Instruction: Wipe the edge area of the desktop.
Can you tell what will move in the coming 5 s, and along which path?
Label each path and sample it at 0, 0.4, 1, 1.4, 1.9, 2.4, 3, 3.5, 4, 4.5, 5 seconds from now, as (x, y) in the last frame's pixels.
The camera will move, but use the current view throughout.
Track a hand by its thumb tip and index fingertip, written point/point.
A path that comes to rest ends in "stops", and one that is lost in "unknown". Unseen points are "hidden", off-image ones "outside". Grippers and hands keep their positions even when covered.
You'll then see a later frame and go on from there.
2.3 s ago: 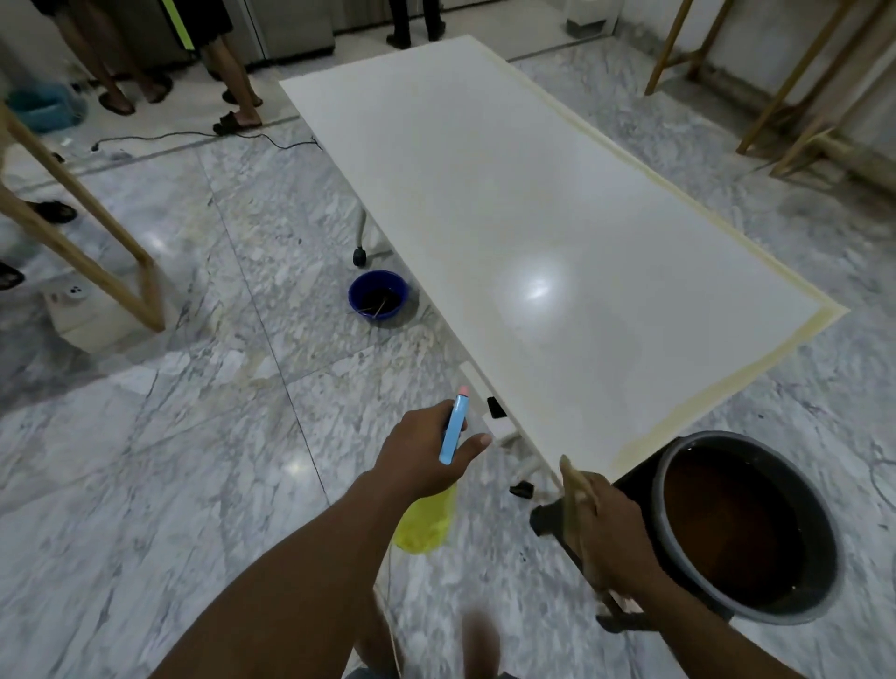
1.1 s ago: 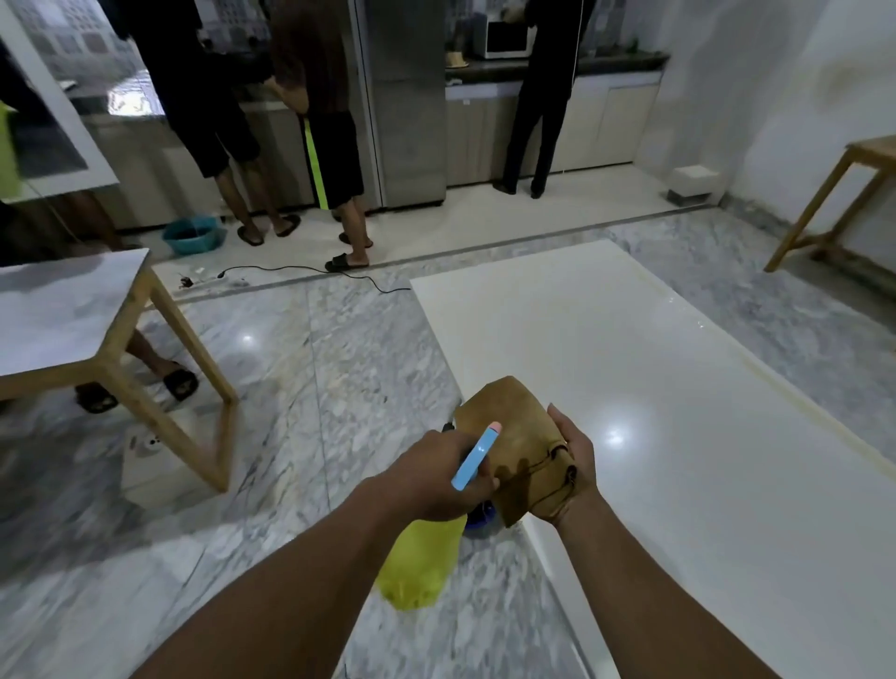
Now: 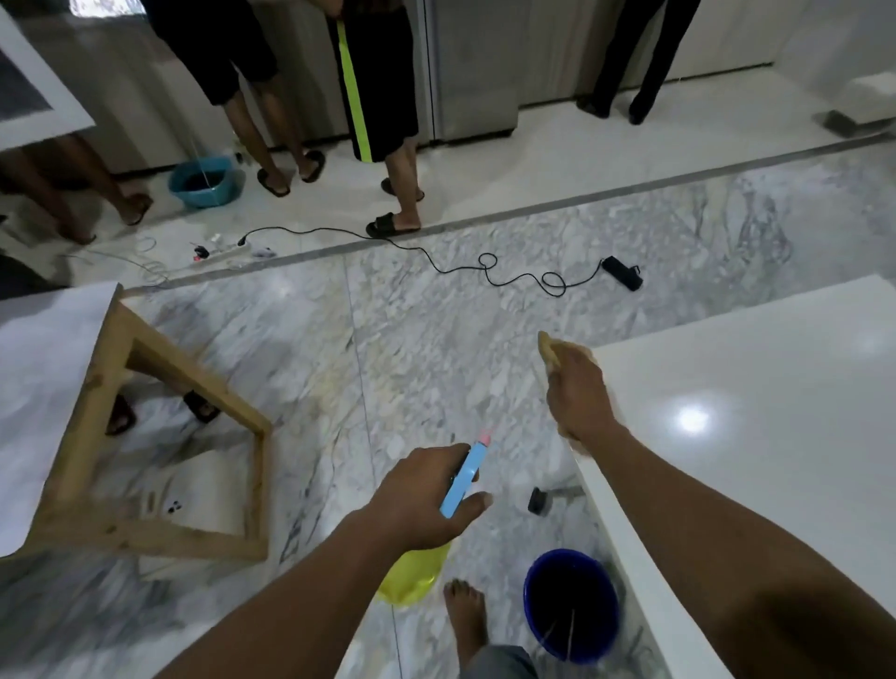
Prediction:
yellow spray bottle with blue trigger: (424, 546) (434, 501) outside outside outside hidden hidden hidden hidden hidden hidden
folded tan cloth: (552, 358) (562, 389) (655, 571) outside outside outside hidden hidden hidden hidden hidden
left hand: (492, 492)/(471, 480) (488, 455)/(472, 443) outside/(529, 658) outside outside unknown
right hand: (554, 370)/(552, 358) (545, 416)/(533, 370) (633, 603)/(611, 535) outside outside outside unknown

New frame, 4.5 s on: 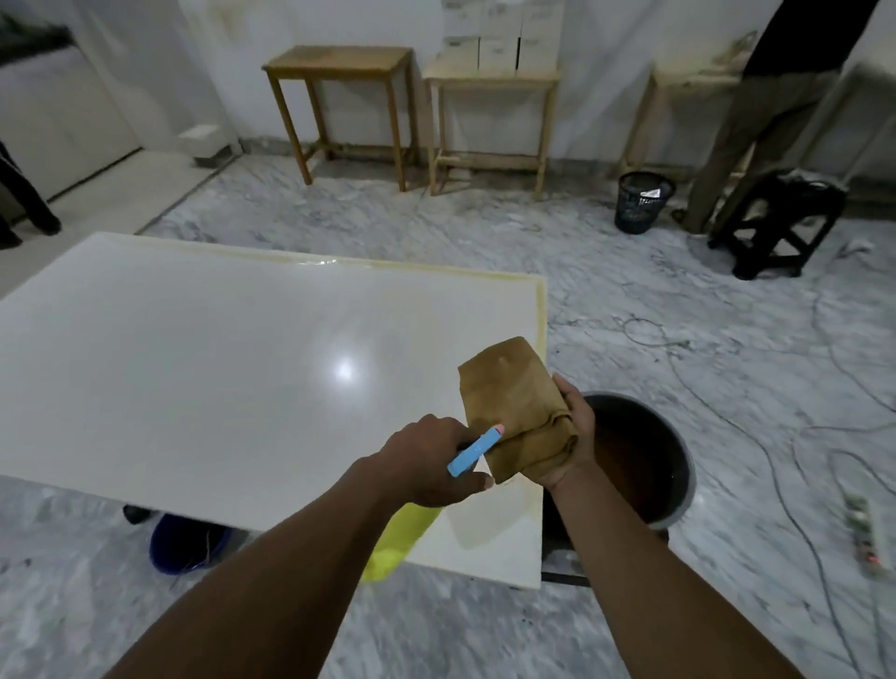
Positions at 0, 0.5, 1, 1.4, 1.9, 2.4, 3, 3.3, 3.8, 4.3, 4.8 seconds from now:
yellow spray bottle with blue trigger: (413, 518) (411, 408) (470, 295) (474, 284) (471, 330) (430, 462) (407, 584) (430, 547) (458, 354) (479, 313) (480, 324)
folded tan cloth: (518, 409) (533, 384) (555, 279) (536, 278) (534, 342) (529, 455) (549, 578) (551, 474) (551, 310) (533, 297) (533, 311)
left hand: (493, 478)/(463, 470) (474, 368)/(453, 363) (504, 261)/(492, 260) (505, 258)/(493, 258) (508, 301)/(495, 299) (480, 420)/(465, 414) (482, 544)/(466, 527) (515, 527)/(494, 503) (510, 329)/(495, 323) (517, 287)/(510, 289) (519, 302)/(510, 302)
right hand: (556, 378)/(510, 377) (548, 357)/(529, 366) (547, 272)/(557, 273) (527, 286)/(535, 271) (524, 355)/(538, 339) (513, 473)/(534, 450) (587, 552)/(580, 540) (595, 462)/(553, 450) (564, 290)/(558, 291) (541, 277)/(541, 277) (539, 299)/(539, 289)

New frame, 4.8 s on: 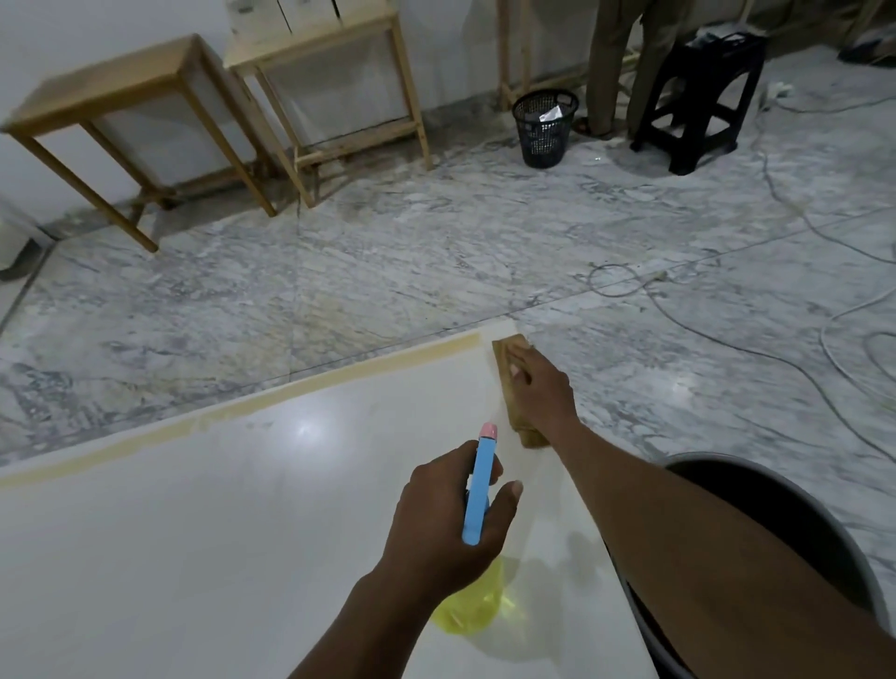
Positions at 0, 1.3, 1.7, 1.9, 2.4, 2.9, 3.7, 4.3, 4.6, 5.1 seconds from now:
yellow spray bottle with blue trigger: (470, 571) outside hidden hidden hidden outside outside (797, 163) (614, 159) (431, 186)
folded tan cloth: (517, 389) outside outside outside outside outside outside (798, 46) (601, 58) (378, 124)
left hand: (524, 481)/(501, 470) outside outside unknown
right hand: (519, 369)/(510, 349) outside outside outside outside outside outside outside/(779, 34) (575, 24)/(589, 52) (338, 90)/(349, 129)

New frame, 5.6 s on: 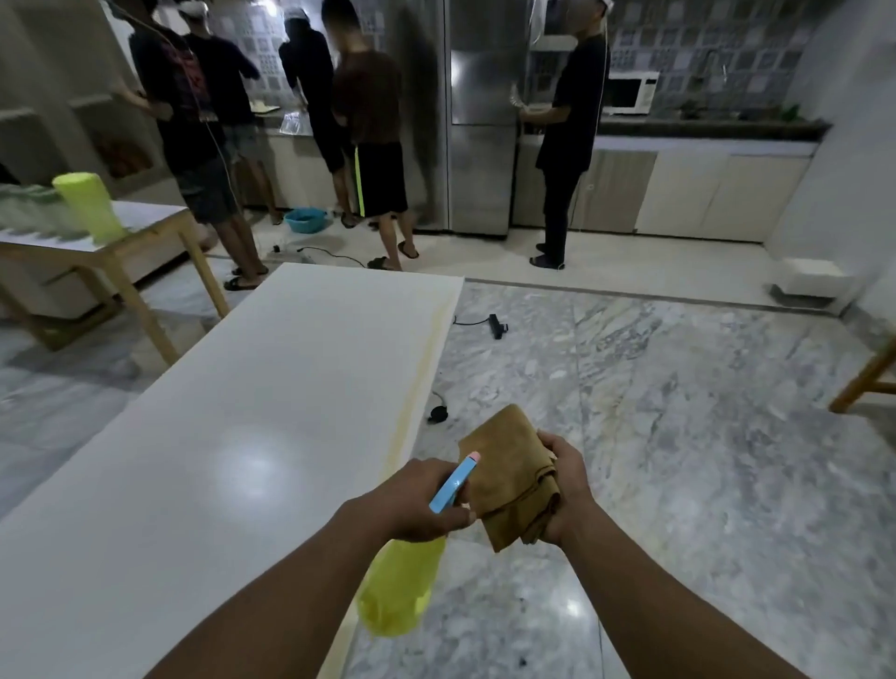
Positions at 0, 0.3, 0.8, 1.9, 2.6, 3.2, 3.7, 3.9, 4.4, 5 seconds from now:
yellow spray bottle with blue trigger: (407, 566) (438, 420) (446, 315) (427, 259) (412, 280) (370, 363) (350, 449) (341, 511) outside outside
folded tan cloth: (510, 475) (509, 360) (495, 280) (459, 278) (456, 286) (437, 344) (417, 409) (406, 446) (377, 543) outside
left hand: (477, 518)/(460, 507) (487, 389)/(475, 384) (474, 298)/(469, 294) (437, 248)/(430, 249) (417, 270)/(410, 271) (381, 341)/(374, 339) (361, 410)/(352, 409) (354, 461)/(344, 461) (276, 627)/(262, 629) outside
right hand: (532, 437)/(499, 453) (525, 335)/(502, 343) (505, 262)/(488, 270) (440, 280)/(455, 279) (436, 294)/(446, 284) (412, 356)/(424, 342) (386, 429)/(399, 404) (372, 470)/(387, 440) (332, 584)/(352, 541) outside

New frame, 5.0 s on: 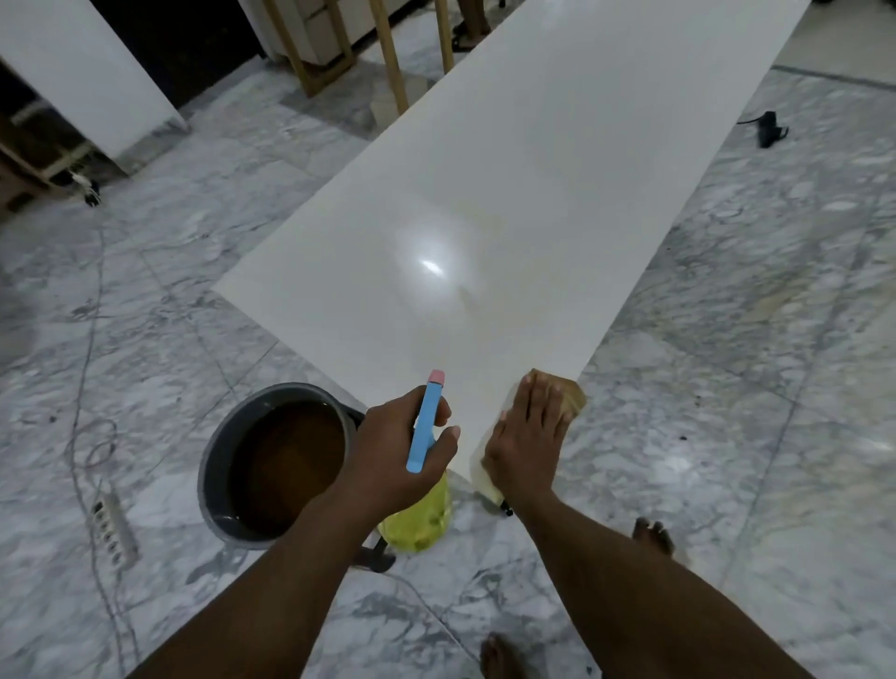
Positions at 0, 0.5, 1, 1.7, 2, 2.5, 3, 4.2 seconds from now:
yellow spray bottle with blue trigger: (417, 493) (361, 579) (443, 554) (757, 301) (791, 173) (815, 21) outside (736, 44)
folded tan cloth: (552, 403) (495, 499) (566, 495) (875, 208) outside outside outside (745, 95)
left hand: (457, 426)/(443, 422) (413, 494)/(400, 488) (492, 472)/(480, 467) (836, 257)/(817, 250) (862, 138)/(848, 132) outside outside (761, 17)/(747, 21)
right hand: (510, 422)/(533, 384) (467, 536)/(465, 486) (602, 458)/(577, 463) outside/(856, 181) outside/(887, 66) outside outside (750, 90)/(767, 80)

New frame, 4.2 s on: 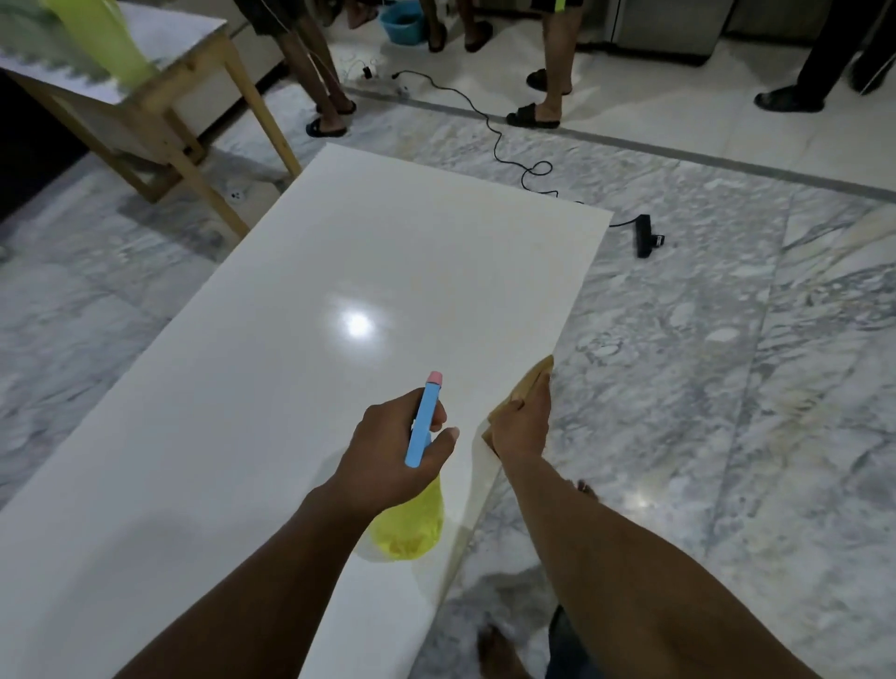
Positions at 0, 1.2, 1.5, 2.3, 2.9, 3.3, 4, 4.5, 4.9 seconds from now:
yellow spray bottle with blue trigger: (409, 500) outside outside hidden hidden hidden hidden outside outside
folded tan cloth: (518, 400) outside outside outside outside outside outside outside outside
left hand: (454, 429)/(438, 428) outside outside unknown
right hand: (521, 400)/(546, 373) outside outside outside outside outside outside outside outside

